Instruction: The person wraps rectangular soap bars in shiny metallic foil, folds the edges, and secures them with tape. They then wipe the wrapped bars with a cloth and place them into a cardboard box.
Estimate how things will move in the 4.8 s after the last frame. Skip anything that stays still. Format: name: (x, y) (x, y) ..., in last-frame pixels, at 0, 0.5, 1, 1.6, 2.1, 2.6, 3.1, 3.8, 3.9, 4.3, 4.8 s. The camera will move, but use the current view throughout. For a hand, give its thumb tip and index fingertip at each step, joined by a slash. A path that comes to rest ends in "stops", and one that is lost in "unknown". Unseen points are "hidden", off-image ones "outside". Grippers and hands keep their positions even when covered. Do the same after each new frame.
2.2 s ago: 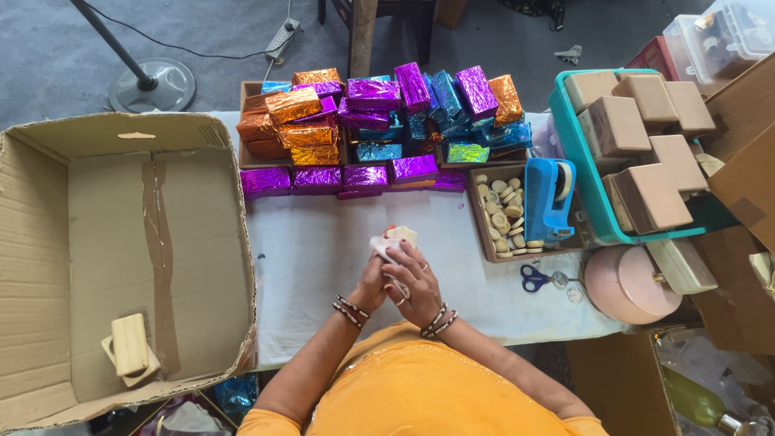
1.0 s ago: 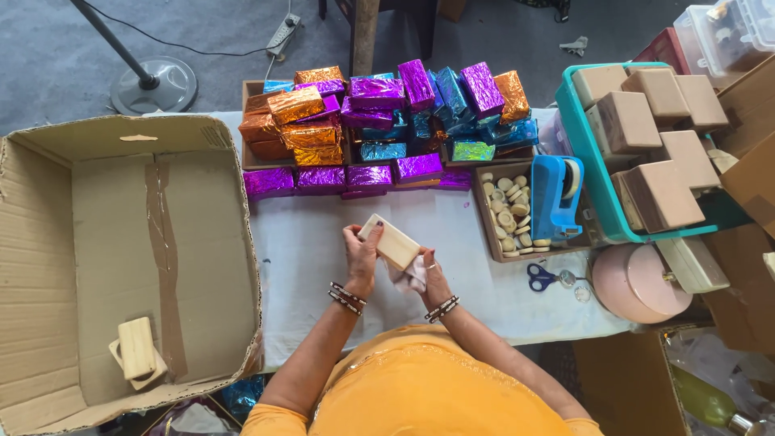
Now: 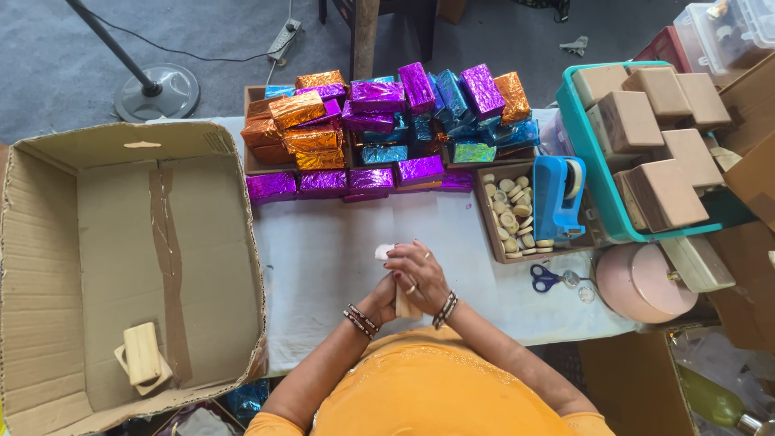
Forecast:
pale wooden block with swivel piece: (407, 294) (398, 268) (406, 267) (413, 265) (415, 278) (406, 271) (387, 242) (404, 261) (400, 256) (411, 271) (411, 278)
small white cloth: (385, 253) (389, 236) (434, 238) (434, 235) (414, 241) (384, 263) (415, 268) (430, 246) (395, 253) (430, 228) (424, 240)
left hand: (403, 257)/(425, 264) (386, 240)/(412, 246) (395, 243)/(422, 255) (417, 262)/(414, 252) (403, 249)/(416, 245) (395, 249)/(411, 247) (370, 230)/(364, 228) (403, 248)/(405, 240) (390, 244)/(393, 230) (405, 248)/(415, 243) (407, 253)/(414, 250)
right hand: (399, 273)/(389, 264) (406, 253)/(407, 242) (439, 230)/(435, 229) (446, 225)/(436, 231) (419, 231)/(416, 234) (394, 281)/(391, 271) (425, 248)/(412, 245) (423, 249)/(428, 234) (393, 282)/(397, 259) (431, 225)/(430, 226) (424, 236)/(418, 238)

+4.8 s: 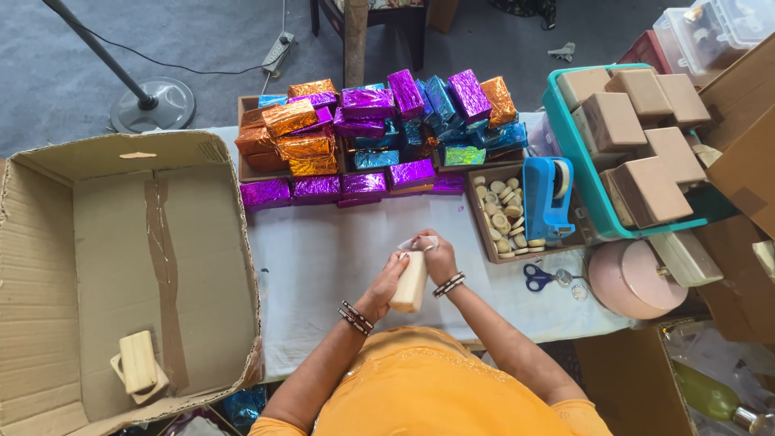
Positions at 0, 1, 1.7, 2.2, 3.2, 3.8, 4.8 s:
pale wooden block with swivel piece: (408, 281) (407, 268) (410, 274) (412, 282) (407, 261) (408, 269) (414, 253)
small white cloth: (420, 243) (432, 238) (422, 232) (407, 247) (437, 240) (432, 236) (438, 233)
left hand: (404, 256)/(411, 254) (389, 245)/(419, 253) (394, 255)/(415, 259) (398, 256)/(419, 263) (402, 253)/(407, 246) (404, 252)/(420, 254) (398, 249)/(382, 242)
right hand: (420, 240)/(415, 241) (417, 239)/(426, 230) (421, 227)/(418, 224) (410, 250)/(406, 241) (447, 235)/(441, 231) (443, 229)/(432, 227) (437, 233)/(437, 224)

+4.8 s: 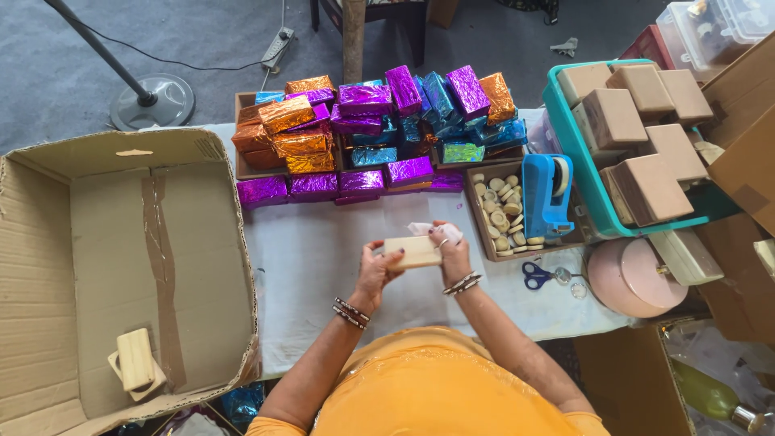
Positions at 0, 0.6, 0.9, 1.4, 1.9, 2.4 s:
pale wooden block with swivel piece: (412, 252) (411, 261) (415, 278) (408, 279) (405, 260) (415, 271)
small white cloth: (436, 231) (394, 254) (420, 236) (410, 243) (421, 265) (432, 266)
left hand: (396, 248)/(380, 241) (400, 254)/(411, 250) (406, 257)/(420, 260) (403, 253)/(417, 252) (390, 247)/(394, 234) (393, 259)/(399, 246)
right hand: (435, 231)/(435, 222) (392, 277)/(396, 256) (429, 226)/(424, 228) (415, 250)/(412, 243) (399, 266)/(422, 242) (414, 281)/(428, 245)

